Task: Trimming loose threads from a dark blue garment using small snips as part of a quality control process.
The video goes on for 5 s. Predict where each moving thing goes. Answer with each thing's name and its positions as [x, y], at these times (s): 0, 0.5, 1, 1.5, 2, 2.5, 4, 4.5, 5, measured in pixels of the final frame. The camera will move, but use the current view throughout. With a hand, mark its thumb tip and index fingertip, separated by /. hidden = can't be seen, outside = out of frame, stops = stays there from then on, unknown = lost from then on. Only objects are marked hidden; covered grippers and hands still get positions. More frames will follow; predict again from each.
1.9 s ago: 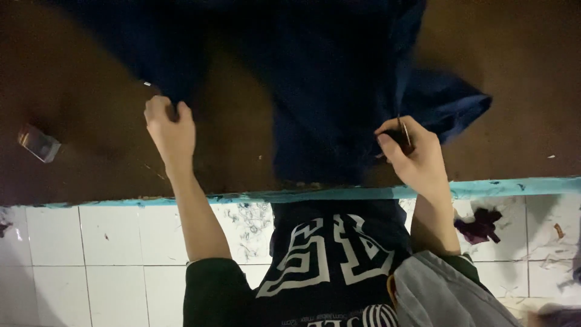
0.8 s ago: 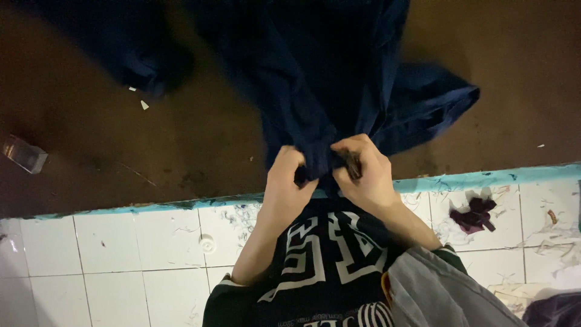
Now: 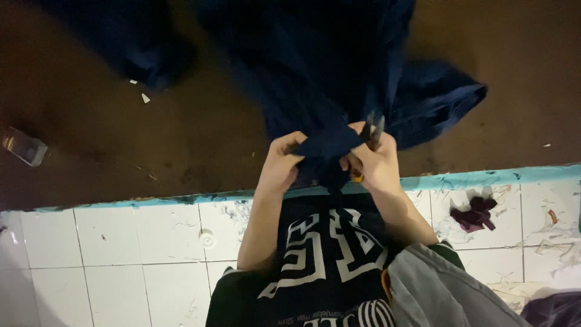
small yellow-handled snips: [369, 144] [356, 149] [368, 142] [374, 141] [404, 129] [344, 165] [391, 150] [378, 154] [379, 146]
left hand: [311, 148]/[306, 146] [289, 143]/[296, 142] [290, 133]/[292, 119] [324, 150]/[322, 142] [311, 144]/[317, 144] [320, 151]/[323, 154] [322, 221]/[330, 219] [318, 166]/[321, 143] [318, 161]/[320, 160]
right hand: [345, 135]/[344, 141] [340, 142]/[344, 149] [365, 131]/[359, 132] [370, 128]/[368, 123] [381, 131]/[395, 109] [337, 170]/[344, 156] [368, 153]/[370, 143] [346, 158]/[349, 145] [355, 144]/[352, 148]

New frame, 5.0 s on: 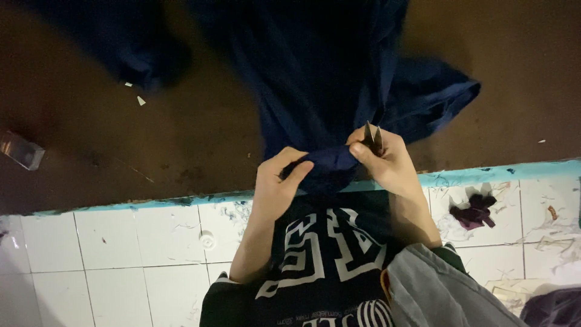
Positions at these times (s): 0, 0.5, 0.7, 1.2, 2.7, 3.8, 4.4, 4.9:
dark blue garment: [324, 82] [324, 81] [325, 82] [324, 84] [325, 84] [324, 77] [307, 73] [319, 64]
small yellow-handled snips: [374, 145] [369, 149] [374, 152] [379, 157] [373, 162] [353, 181] [311, 184] outside
left hand: [313, 162]/[314, 161] [292, 149]/[301, 140] [291, 156]/[295, 147] [279, 153]/[281, 153] [289, 170]/[301, 155] [279, 179]/[273, 188] [178, 159]/[165, 139] [236, 1]/outside
right hand: [350, 143]/[346, 148] [346, 153]/[340, 153] [349, 158]/[344, 160] [361, 158]/[358, 159] [352, 169]/[347, 158] [340, 173]/[338, 169] [307, 179]/[295, 162] [353, 5]/outside

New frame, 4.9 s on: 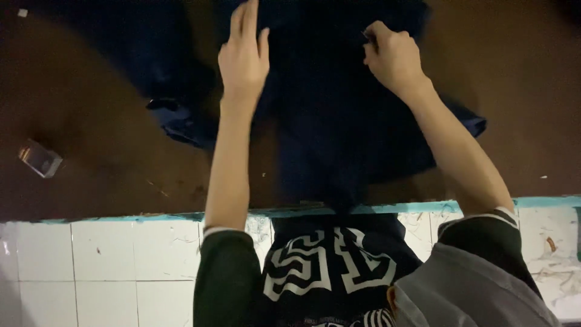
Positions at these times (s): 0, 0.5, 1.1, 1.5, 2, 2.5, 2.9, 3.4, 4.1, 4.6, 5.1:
dark blue garment: [336, 95] [355, 116] [349, 120] [345, 113] [345, 117] [350, 120] stops
small yellow-handled snips: [370, 40] [394, 88] [428, 159] [360, 139] [405, 165] [423, 156] [424, 154] [371, 201] [389, 196] [408, 191] [396, 192]
left hand: [264, 36]/[251, 5] [148, 117]/[165, 119] [278, 163]/[282, 154] [361, 188]/[352, 179] [316, 153]/[319, 145] [324, 187]/[324, 198] [331, 195]/[332, 197] [328, 190]/[334, 198] [333, 191]/[329, 206] [311, 172]/[312, 187] [362, 186]/[366, 163]
right hand: [369, 45]/[369, 36] [549, 168]/[545, 178] [407, 152]/[409, 141] [339, 147]/[366, 134] [385, 150]/[380, 146] [407, 145]/[400, 144] [406, 142]/[399, 143] [356, 211]/[358, 187] [367, 198]/[372, 186] [383, 199]/[385, 203] [377, 197]/[394, 217]

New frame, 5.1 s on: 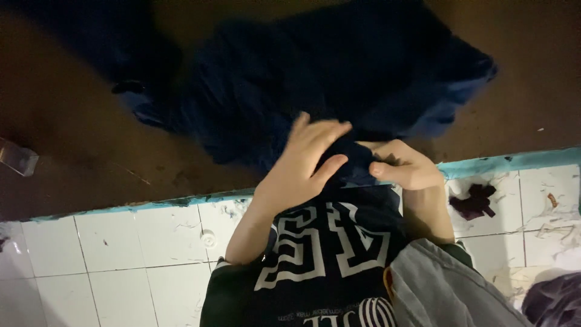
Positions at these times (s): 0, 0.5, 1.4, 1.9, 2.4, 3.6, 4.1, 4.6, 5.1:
small yellow-handled snips: [381, 156] [383, 152] [366, 179] [370, 178] [376, 162] [422, 112] [351, 155] [353, 110] [332, 177]
left hand: [344, 153]/[346, 128] [337, 157]/[329, 132] [338, 163]/[337, 155] [337, 164]/[337, 157] [342, 169]/[333, 159] [260, 149]/[258, 148] [269, 155]/[270, 147] [305, 174]/[316, 170] [269, 150]/[270, 136]
right hand: [361, 164]/[380, 183] [354, 149]/[358, 162] [347, 186]/[357, 168] [350, 183]/[357, 169] [346, 172]/[351, 140] [391, 113]/[408, 79] [326, 149]/[322, 146] [331, 109]/[334, 100] [313, 176]/[316, 167]

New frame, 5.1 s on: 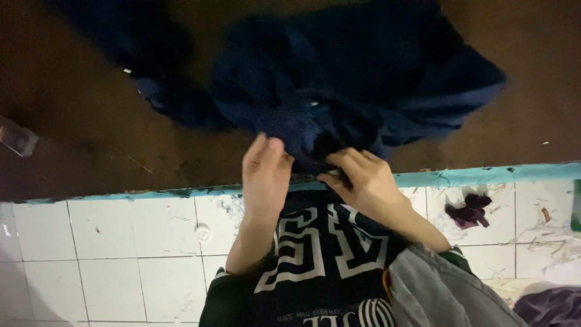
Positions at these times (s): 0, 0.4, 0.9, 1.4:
small yellow-handled snips: [340, 176] [372, 181] [448, 157] [414, 147]
left hand: [278, 145]/[281, 130] [250, 138]/[255, 110] [281, 165]/[266, 140] [310, 140]/[317, 142]
right hand: [321, 174]/[325, 165] [347, 176]/[355, 162] [422, 156]/[427, 142] [382, 163]/[386, 133]

